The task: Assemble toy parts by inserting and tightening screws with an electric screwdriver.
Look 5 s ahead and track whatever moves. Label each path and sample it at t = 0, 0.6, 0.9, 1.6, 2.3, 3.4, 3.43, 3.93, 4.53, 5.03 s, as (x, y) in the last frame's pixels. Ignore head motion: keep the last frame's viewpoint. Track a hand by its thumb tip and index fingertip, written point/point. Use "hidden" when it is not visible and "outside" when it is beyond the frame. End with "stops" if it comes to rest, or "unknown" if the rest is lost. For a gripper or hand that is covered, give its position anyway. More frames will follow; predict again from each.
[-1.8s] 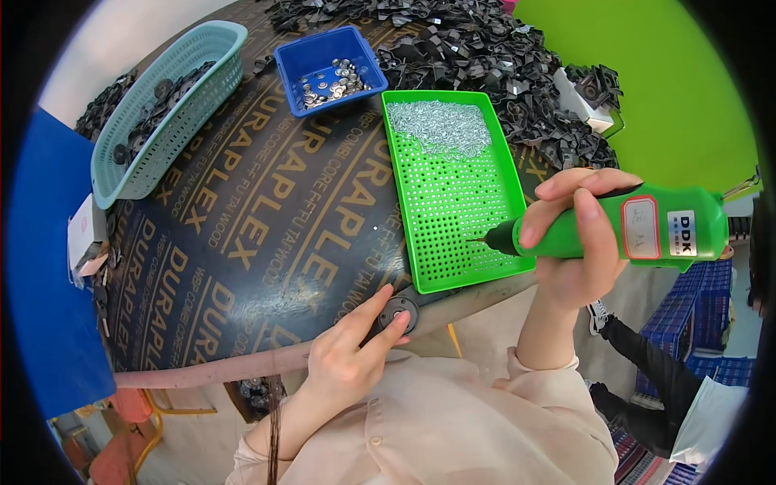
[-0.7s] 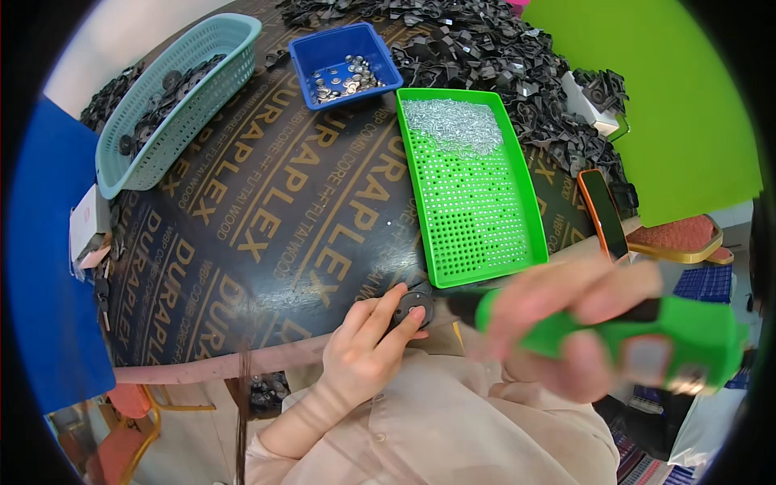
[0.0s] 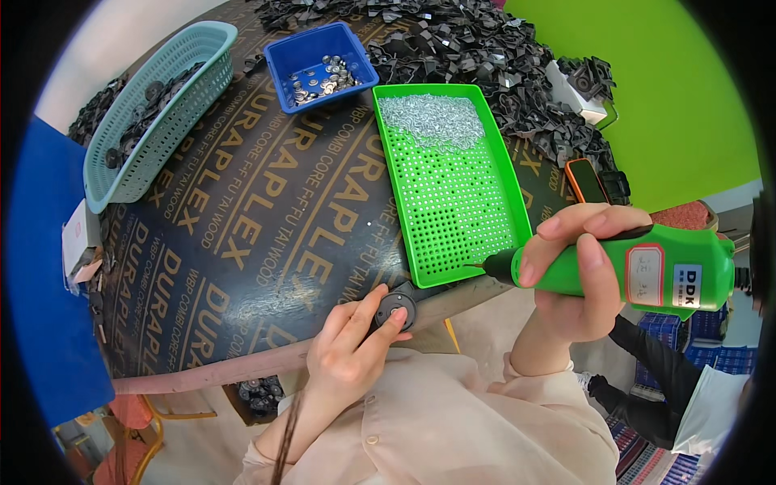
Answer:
green electric screwdriver: (618, 267) (606, 347) (558, 359) (619, 223) (614, 205) (604, 372) (597, 372) (565, 380) (589, 384) (603, 395)
left hand: (394, 330)/(398, 311) (400, 328)/(401, 308) (398, 331)/(395, 313) (396, 333)/(399, 311) (396, 330)/(399, 310) (397, 332)/(397, 301) (398, 331)/(398, 301) (395, 328)/(397, 302) (405, 334)/(400, 300) (399, 361)/(404, 346)
right hand: (592, 245)/(595, 215) (620, 369)/(642, 323) (468, 365)/(496, 323) (613, 192)/(610, 160) (575, 173)/(573, 148) (607, 383)/(632, 335) (584, 388)/(611, 345) (522, 400)/(557, 359) (578, 422)/(615, 372) (607, 443)/(632, 391)

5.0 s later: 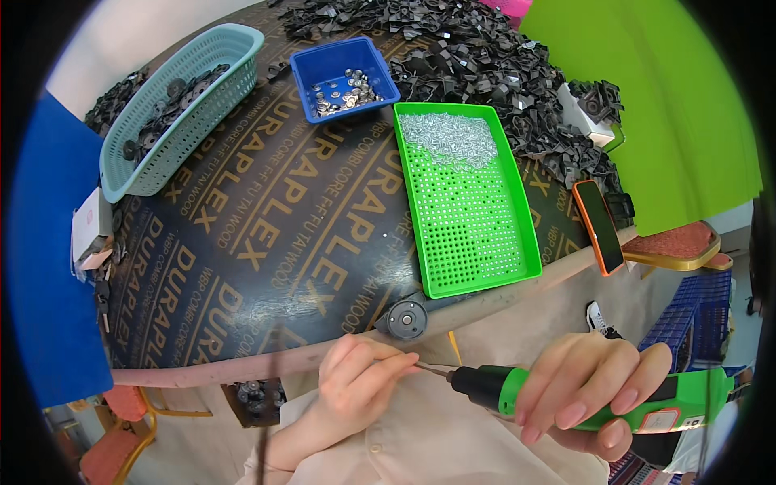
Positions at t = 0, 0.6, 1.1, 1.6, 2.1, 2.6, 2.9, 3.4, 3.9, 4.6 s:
green electric screwdriver: (600, 394) (589, 398) (569, 378) (566, 375) (567, 219) (674, 263) (639, 206) (633, 171) (624, 134) (634, 180)
black disc and clip assembly: (406, 319) (406, 319) (408, 320) (412, 316) (258, 410) hidden hidden hidden hidden hidden
left hand: (406, 368)/(412, 352) (402, 378)/(411, 363) (411, 342)/(409, 308) (414, 340)/(412, 309) (281, 424)/(275, 397) (227, 423)/(212, 379) (129, 164)/(116, 150) (203, 121)/(188, 96) (218, 115)/(209, 82) (210, 101)/(208, 79)
right hand: (605, 441)/(628, 393) (582, 450)/(611, 399) (534, 398)/(559, 359) (500, 400)/(521, 354) (539, 222)/(569, 145) (689, 230)/(695, 205) (627, 178)/(638, 167) (611, 201)/(635, 189) (618, 213)/(633, 206) (608, 215)/(627, 207)

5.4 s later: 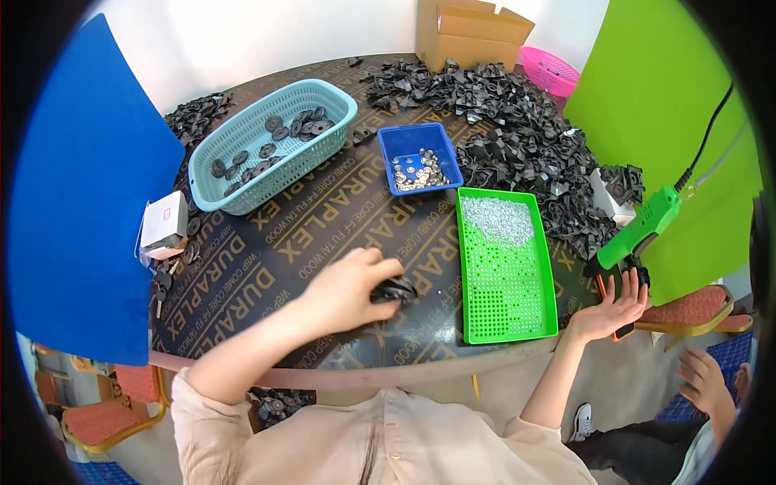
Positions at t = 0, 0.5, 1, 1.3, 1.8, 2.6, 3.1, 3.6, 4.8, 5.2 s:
black plastic disc: hidden hidden hidden hidden (380, 299) (390, 284) (392, 293) (375, 293) (348, 302) (365, 295)
small round metal insert: hidden hidden hidden hidden hidden hidden (395, 295) (379, 296) (353, 303) hidden
black plastic clip: hidden hidden hidden hidden hidden hidden hidden hidden (398, 255) (364, 298)
left hand: (392, 300)/(395, 272) (369, 284)/(365, 255) (356, 291)/(353, 269) (363, 307)/(359, 270) (382, 320)/(403, 301) (377, 282)/(386, 278) (378, 282)/(389, 288) (356, 291)/(368, 291) (327, 305)/(346, 301) (356, 301)/(369, 301)
right hand: (642, 308)/(645, 283) (633, 301)/(636, 281) (432, 183)/(424, 168) (426, 185)/(422, 179) (429, 168)/(426, 166) (402, 282)/(406, 274) (401, 287)/(402, 274) (494, 177)/(508, 169) (413, 259)/(412, 249) (396, 303)/(394, 292)

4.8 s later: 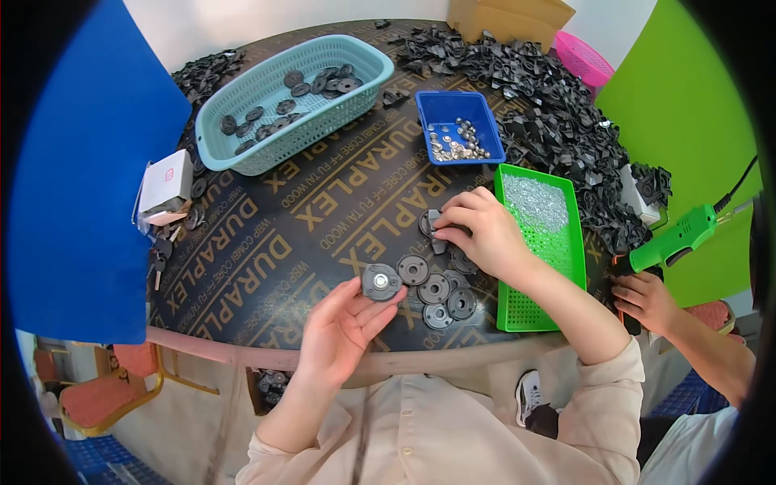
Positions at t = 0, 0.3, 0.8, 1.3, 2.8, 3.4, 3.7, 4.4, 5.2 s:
black plastic disc: (381, 281) (405, 275) (420, 303) (322, 220) (316, 217) stops
black plastic disc: hidden hidden (383, 298) (383, 298) (421, 278) (384, 285) (363, 289) (366, 296) (382, 292)
small round metal insert: hidden hidden hidden hidden hidden (386, 284) (366, 288) (368, 295) (383, 291)
black plastic clip: (435, 230) (415, 282) (423, 311) (328, 230) stops
black plastic clip: hidden hidden hidden hidden hidden hidden (522, 132) (453, 205) (463, 199)
left hand: (351, 283)/(372, 278) (386, 279)/(400, 280) (402, 293)/(408, 293) (321, 246)/(327, 212) (400, 272)/(419, 266) (358, 282)/(378, 276) (336, 287)/(359, 280) (335, 291)/(361, 284) (350, 286)/(375, 284)
right hand: (446, 236)/(445, 225) (435, 286)/(436, 274) (435, 302)/(435, 285) (455, 154)/(452, 141) (445, 283)/(441, 270) (509, 162)/(512, 147) (525, 152)/(524, 133) (492, 200)/(461, 184) (481, 209)/(460, 189)

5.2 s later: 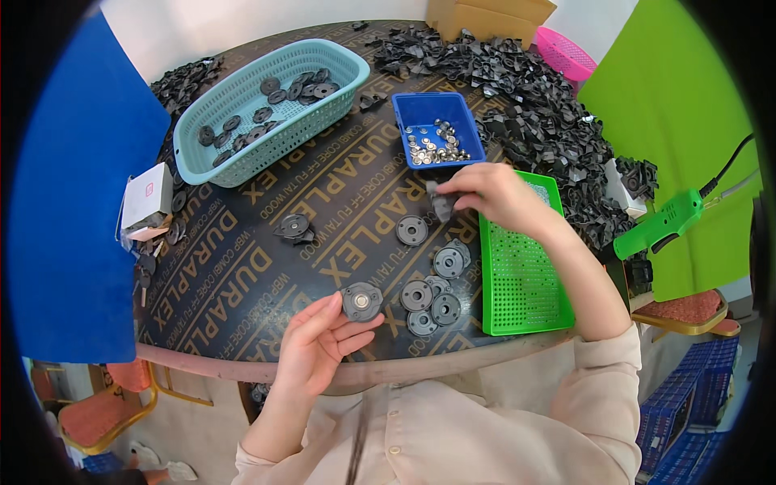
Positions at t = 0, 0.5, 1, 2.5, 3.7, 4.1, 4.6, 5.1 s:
black plastic disc: (361, 301) (398, 296) (387, 309) (268, 274) stops
black plastic disc: (416, 296) hidden hidden (382, 293) (407, 296) (397, 305) (379, 305) (380, 305)
small round metal insert: (361, 301) hidden hidden (268, 274) stops
small round metal insert: hidden hidden hidden hidden (405, 292) (398, 302) (379, 304) (382, 303)
black plastic clip: (440, 201) (398, 294) (395, 321) (275, 291) stops
left hand: (328, 297)/(354, 293) (371, 289)/(399, 286) (371, 301)/(390, 296) (362, 291)/(377, 282) (388, 294)/(402, 281) (369, 301)/(388, 300) (351, 309)/(367, 304) (350, 307)/(366, 301)
right hand: (459, 210)/(437, 190) (429, 297)/(401, 281) (423, 315)/(395, 301) (439, 145)/(438, 139) (417, 288)/(405, 274) (410, 294)/(406, 283) (430, 155)/(425, 142) (520, 165)/(526, 149)

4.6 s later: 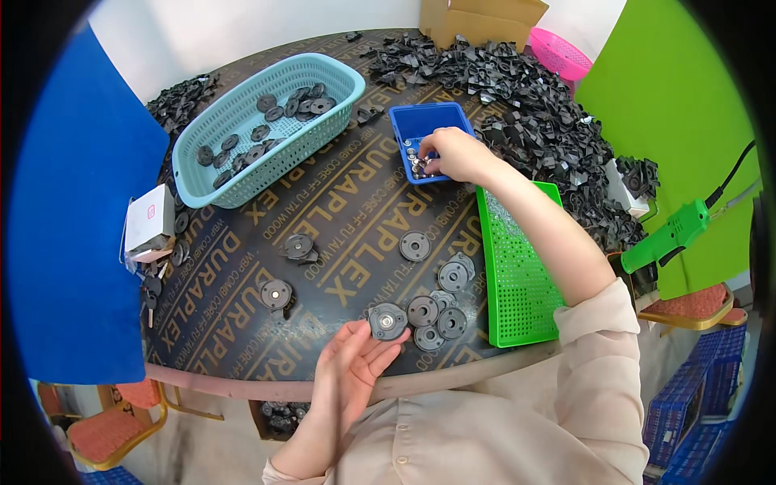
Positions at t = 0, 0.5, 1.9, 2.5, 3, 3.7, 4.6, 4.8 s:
black plastic disc: (386, 321) (387, 321) (352, 330) (384, 332) (377, 352) (305, 290) stops
small round metal insert: (386, 321) (389, 321) (346, 335) hidden hidden (305, 290) stops
black plastic clip: hidden hidden (381, 270) (380, 334) (382, 361) (316, 306) stops
left hand: (359, 327)/(374, 321) (357, 325)/(373, 318) (321, 342)/(336, 335) (362, 337)/(381, 333) (363, 353)/(378, 331) (359, 340)/(372, 305) (388, 312)/(404, 311) (383, 314)/(396, 316)
right hand: (430, 167)/(425, 154) (521, 172)/(526, 155) (401, 279)/(393, 265) (415, 340)/(395, 330) (409, 362)/(397, 346) (427, 174)/(426, 163) (422, 309)/(422, 304) (419, 316)/(416, 308)

